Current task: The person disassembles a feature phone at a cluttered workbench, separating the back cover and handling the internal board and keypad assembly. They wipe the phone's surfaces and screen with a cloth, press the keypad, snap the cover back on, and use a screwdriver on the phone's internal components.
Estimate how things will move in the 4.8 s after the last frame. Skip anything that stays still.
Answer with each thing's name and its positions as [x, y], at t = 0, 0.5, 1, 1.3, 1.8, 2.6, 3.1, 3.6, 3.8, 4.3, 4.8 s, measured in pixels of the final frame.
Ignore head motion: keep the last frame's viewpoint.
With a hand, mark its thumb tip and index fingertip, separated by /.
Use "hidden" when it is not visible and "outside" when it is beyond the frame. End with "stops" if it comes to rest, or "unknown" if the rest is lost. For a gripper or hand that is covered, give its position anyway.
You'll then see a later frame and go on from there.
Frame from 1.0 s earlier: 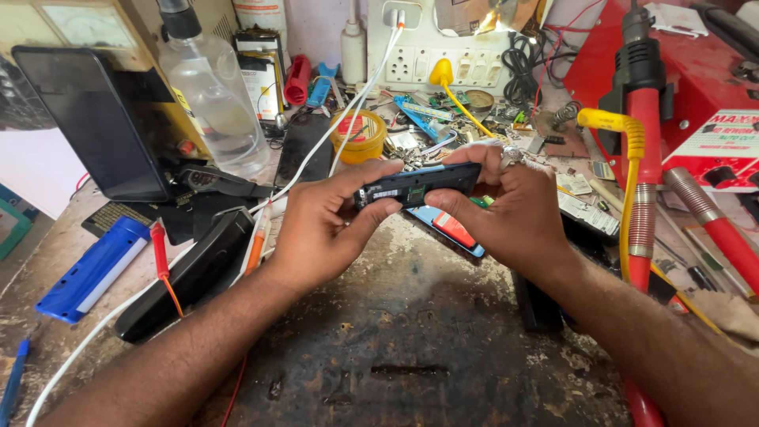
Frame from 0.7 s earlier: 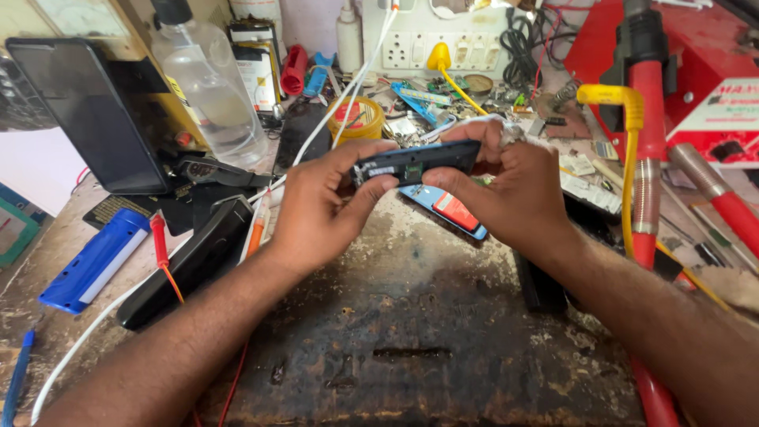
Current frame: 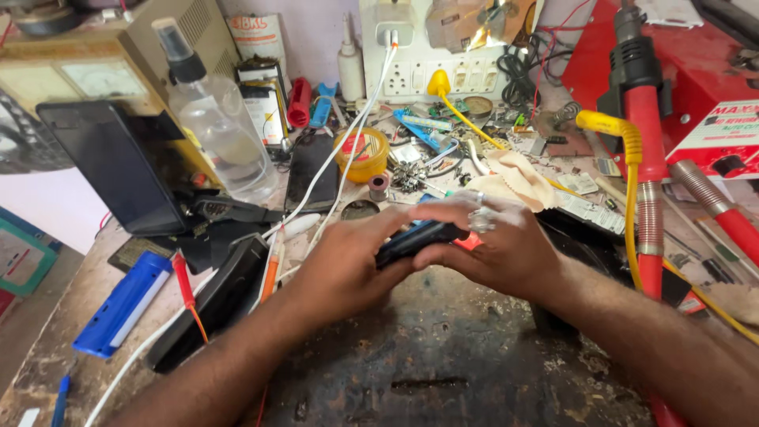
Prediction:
black feature phone: [417, 238] [347, 207] [358, 200] [365, 196] [382, 246] [392, 261] [393, 261] [394, 260] [393, 259] stops
blue phone back cover: [445, 219] [445, 219] [445, 219] [445, 219] [445, 219] [445, 219] [445, 219] [443, 215] [437, 202] [477, 141] [486, 144]
red phone battery: [470, 241] [470, 241] [470, 241] [463, 227] [455, 222] [445, 183] [430, 127] stops
left hand: [418, 263]/[421, 211] [353, 175]/[346, 145] [348, 167]/[348, 140] [367, 181]/[353, 147] [372, 273]/[375, 217] [371, 289]/[393, 230] [368, 288]/[391, 232] [369, 288]/[392, 231] [369, 288]/[392, 231] [369, 281]/[388, 227] [371, 281]/[389, 223]
right hand: [421, 264]/[419, 215] [473, 187]/[480, 170] [455, 207]/[450, 192] [449, 225]/[437, 196] [451, 224]/[436, 204] [455, 199]/[446, 178] [452, 228]/[458, 199] [448, 219]/[465, 190] [441, 205]/[450, 181] [482, 156]/[502, 126] [495, 143]/[512, 126]

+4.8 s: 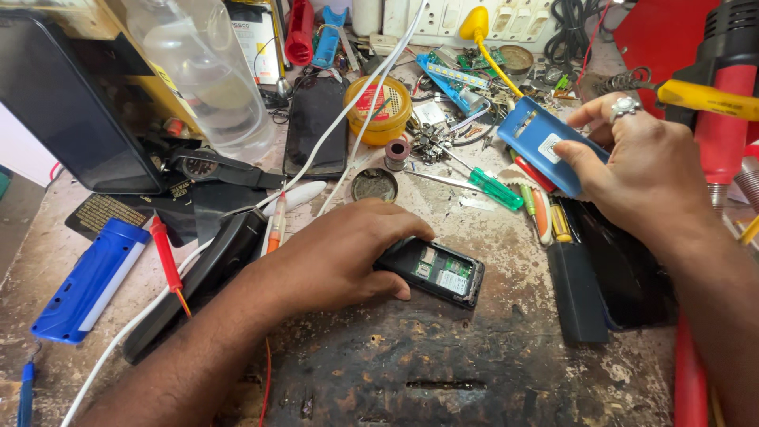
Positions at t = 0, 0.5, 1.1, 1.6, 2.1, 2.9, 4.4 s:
black feature phone: [429, 270] [423, 269] [422, 285] [431, 284] [413, 259] [417, 256] [441, 261]
blue phone back cover: [551, 147] [540, 135] stops
slim lime-green screwdriver: [529, 203] [529, 203] [529, 203] [520, 185] [565, 149] [483, 187] [454, 222]
left hand: [404, 299]/[428, 233] [388, 299]/[413, 221] [397, 293]/[414, 217] [476, 295]/[402, 192] [417, 288]/[404, 208] [441, 297]/[431, 227] [431, 296]/[435, 228]
right hand: [556, 142]/[578, 122] [512, 169]/[511, 161] [527, 175]/[555, 166] [503, 187]/[531, 180] [561, 145]/[545, 146] [473, 191]/[477, 178] [456, 240]/[457, 225]

